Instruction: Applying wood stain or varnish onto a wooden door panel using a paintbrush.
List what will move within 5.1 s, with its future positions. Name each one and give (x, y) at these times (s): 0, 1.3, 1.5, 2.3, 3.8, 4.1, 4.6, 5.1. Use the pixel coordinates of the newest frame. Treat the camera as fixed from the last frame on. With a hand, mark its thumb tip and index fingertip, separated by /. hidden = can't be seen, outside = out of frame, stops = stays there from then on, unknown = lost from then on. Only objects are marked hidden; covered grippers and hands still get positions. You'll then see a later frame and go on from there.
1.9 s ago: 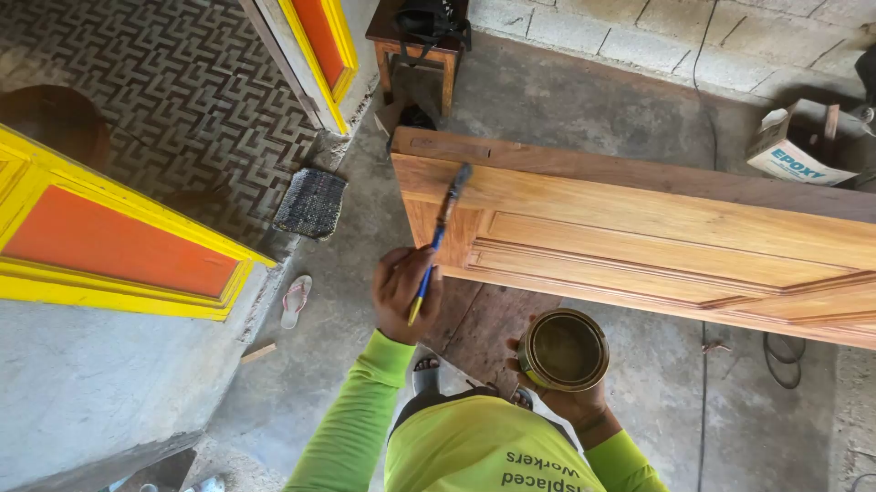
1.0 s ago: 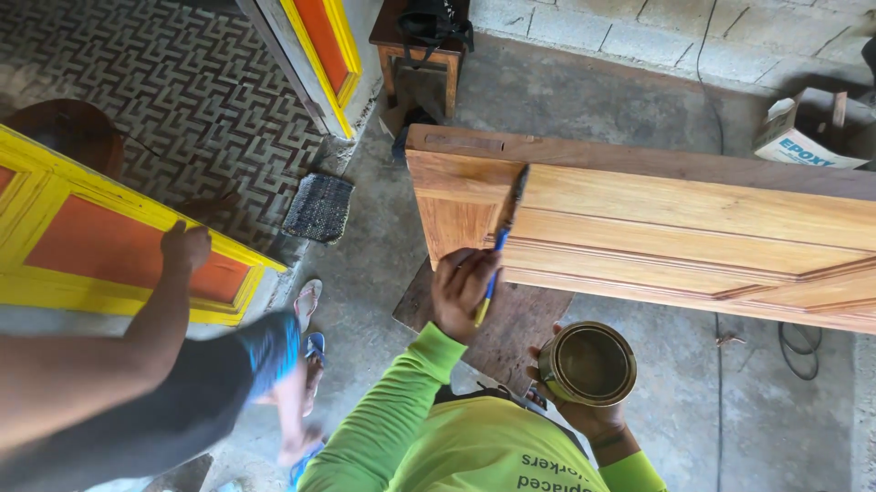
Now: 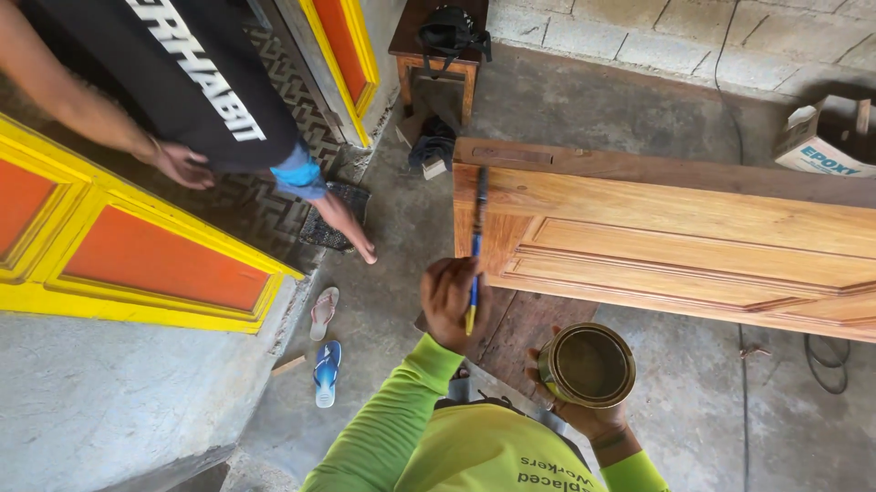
blue-handled paintbrush: (476, 242) (487, 257) (517, 260) (579, 273) (519, 275) (537, 271) (528, 269) (476, 261)
open metal can of varnish: (589, 365) (632, 394) (670, 409) (715, 421) (680, 417) (669, 422) (663, 417) (647, 409)
left hand: (479, 273)/(474, 260) (496, 286)/(495, 274) (530, 287)/(529, 277) (579, 307)/(582, 294) (533, 308)/(531, 298) (554, 300)/(550, 294) (531, 304)/(531, 293) (494, 289)/(486, 279)
right hand: (606, 347)/(554, 329) (654, 375)/(596, 353) (692, 395)/(627, 367) (739, 401)/(666, 380) (700, 411)/(634, 374) (693, 413)/(625, 378) (687, 407)/(620, 376) (671, 398)/(602, 368)

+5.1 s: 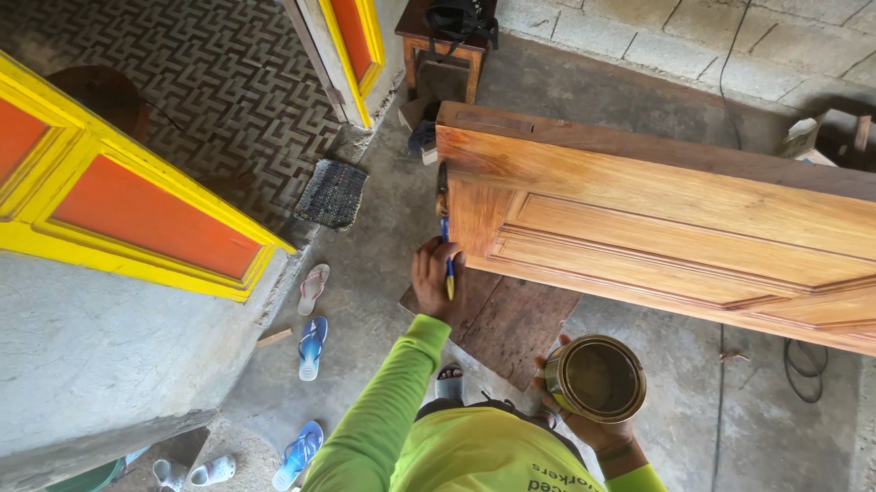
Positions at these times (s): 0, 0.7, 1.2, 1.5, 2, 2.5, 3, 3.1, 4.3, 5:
blue-handled paintbrush: (445, 227) (432, 223) (465, 224) (425, 216) (437, 219) (511, 246) (459, 235) (450, 232) (562, 262) (545, 235)
open metal can of varnish: (597, 379) (593, 378) (585, 375) (589, 376) (590, 376) (591, 376) (589, 375) (588, 375) (603, 395) (640, 405)
left hand: (461, 256)/(453, 244) (440, 253)/(437, 243) (473, 258)/(469, 247) (433, 243)/(429, 232) (450, 247)/(444, 237) (513, 279)/(512, 267) (463, 263)/(460, 252) (454, 259)/(451, 249) (555, 295)/(560, 284) (562, 269)/(557, 257)
right hand: (620, 368)/(559, 339) (616, 366)/(556, 340) (606, 364)/(548, 339) (610, 368)/(550, 339) (610, 364)/(553, 339) (610, 361)/(552, 339) (610, 364)/(551, 337) (609, 362)/(551, 339) (625, 379)/(572, 353) (663, 389)/(606, 361)

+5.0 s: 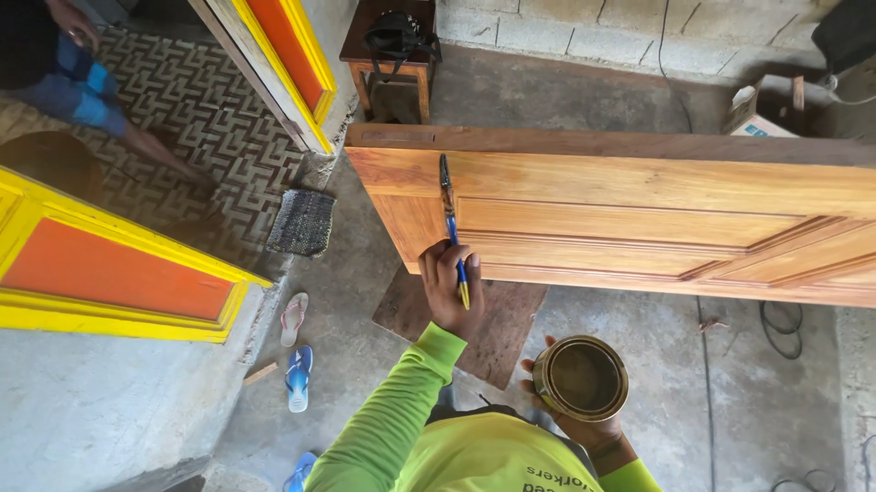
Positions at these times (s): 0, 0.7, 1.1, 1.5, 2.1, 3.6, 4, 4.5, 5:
blue-handled paintbrush: (452, 225) (622, 241) (600, 227) (605, 231) (607, 227) (819, 404) (797, 406) (781, 404) (771, 403)
open metal can of varnish: (582, 377) (678, 381) (698, 389) (703, 390) (695, 389) (715, 401) (695, 405) (686, 407) (686, 409)
left hand: (474, 255)/(465, 244) (633, 274)/(631, 262) (621, 253)/(613, 245) (609, 265)/(612, 255) (622, 260)/(618, 248) (829, 419)/(831, 406) (808, 419)/(801, 405) (789, 415)/(782, 402) (782, 416)/(775, 401)
right hand: (600, 358)/(548, 340) (703, 364)/(634, 345) (723, 370)/(654, 356) (719, 371)/(659, 355) (721, 369)/(655, 354) (752, 361)/(674, 343) (716, 361)/(662, 359) (704, 363)/(657, 361) (706, 365)/(655, 362)

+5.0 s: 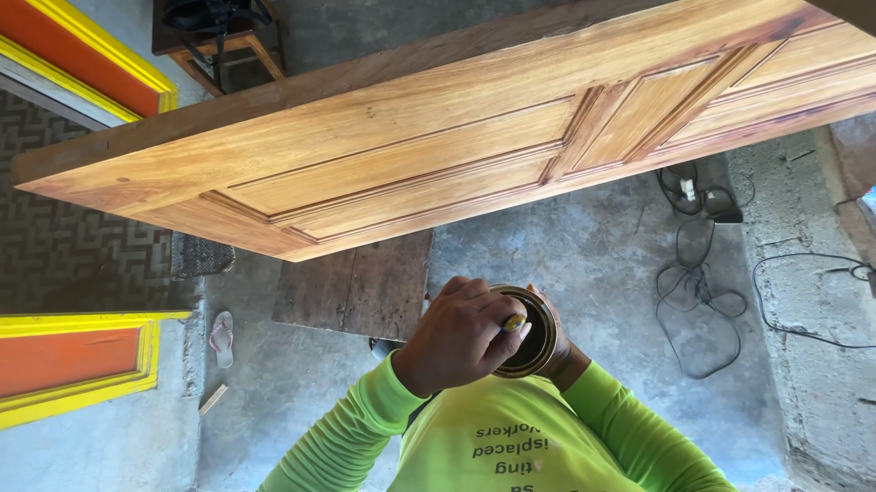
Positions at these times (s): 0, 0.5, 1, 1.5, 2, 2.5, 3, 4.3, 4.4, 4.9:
blue-handled paintbrush: (513, 324) (512, 326) (512, 328) (505, 329) (460, 313) (435, 302) (445, 301) (322, 199) (303, 203) (325, 218)
open metal can of varnish: (520, 332) (520, 332) (520, 332) (515, 330) (509, 321) (510, 313) (508, 293) (464, 242) (460, 250) (463, 280)
left hand: (522, 334)/(518, 320) (521, 333)/(517, 321) (519, 336)/(515, 324) (516, 338)/(510, 326) (462, 314)/(466, 308) (389, 291)/(402, 286) (398, 304)/(415, 299) (331, 233)/(316, 216) (313, 234)/(296, 219) (334, 249)/(319, 237)
right hand: (532, 283)/(485, 298) (531, 284)/(485, 300) (530, 285)/(485, 301) (532, 282)/(479, 298) (542, 279)/(476, 287) (546, 276)/(483, 278) (548, 267)/(483, 269) (481, 225)/(433, 232) (476, 234)/(428, 234) (476, 256)/(424, 258)

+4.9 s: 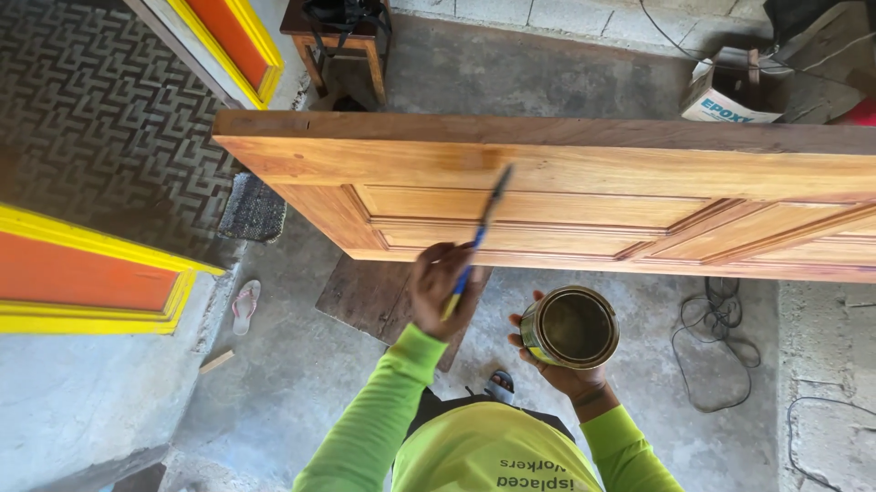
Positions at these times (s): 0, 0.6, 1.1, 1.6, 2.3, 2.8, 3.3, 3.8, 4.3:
blue-handled paintbrush: (479, 236) (460, 230) (421, 228) (478, 225) (387, 214) (521, 228) (335, 217) (438, 218) (591, 222)
open metal can of varnish: (571, 328) (628, 362) (659, 385) (650, 389) (597, 381) (597, 396) (574, 377) (619, 378) (712, 379)
left hand: (476, 266)/(471, 253) (459, 256)/(453, 243) (435, 250)/(423, 237) (478, 252)/(470, 237) (405, 237)/(392, 226) (518, 259)/(514, 242) (344, 243)/(334, 231) (458, 243)/(446, 229) (603, 250)/(598, 235)
right hand: (591, 310)/(535, 295) (650, 342)/(583, 329) (682, 369)/(613, 351) (667, 370)/(603, 354) (611, 363)/(555, 344) (615, 376)/(557, 353) (586, 357)/(535, 340) (632, 364)/(574, 339) (728, 362)/(662, 340)

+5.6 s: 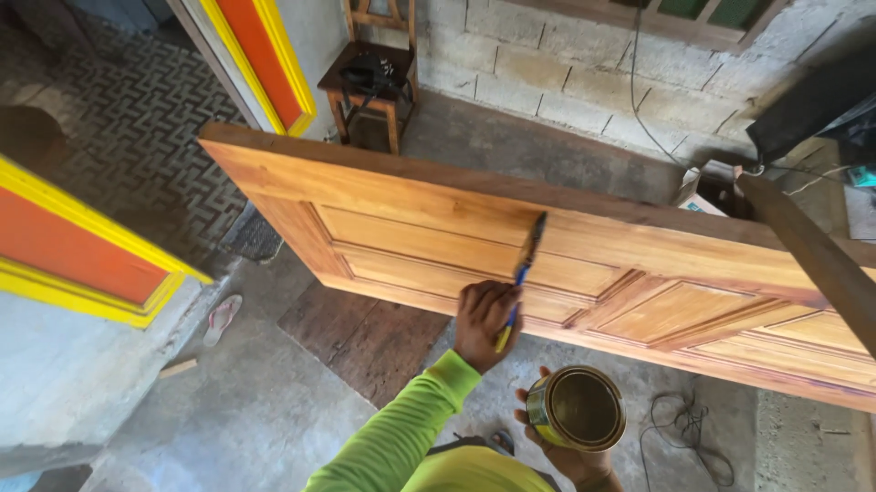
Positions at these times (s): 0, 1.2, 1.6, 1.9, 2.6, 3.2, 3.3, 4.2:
blue-handled paintbrush: (521, 275) (466, 270) (493, 284) (501, 285) (385, 254) (481, 273) (474, 269) (347, 247)
open metal can of varnish: (578, 407) (580, 394) (572, 394) (570, 390) (515, 384) (508, 405) (506, 405) (470, 387)
left hand: (522, 307)/(522, 290) (469, 298)/(465, 285) (507, 315)/(503, 308) (499, 316)/(502, 304) (402, 281)/(396, 272) (478, 303)/(478, 295) (471, 298)/(472, 290) (356, 272)/(352, 262)
right hand: (590, 396)/(541, 373) (594, 379)/(545, 359) (588, 378)/(536, 359) (586, 374)/(534, 358) (528, 369)/(483, 354) (528, 392)/(482, 366) (526, 392)/(481, 365) (488, 373)/(445, 353)

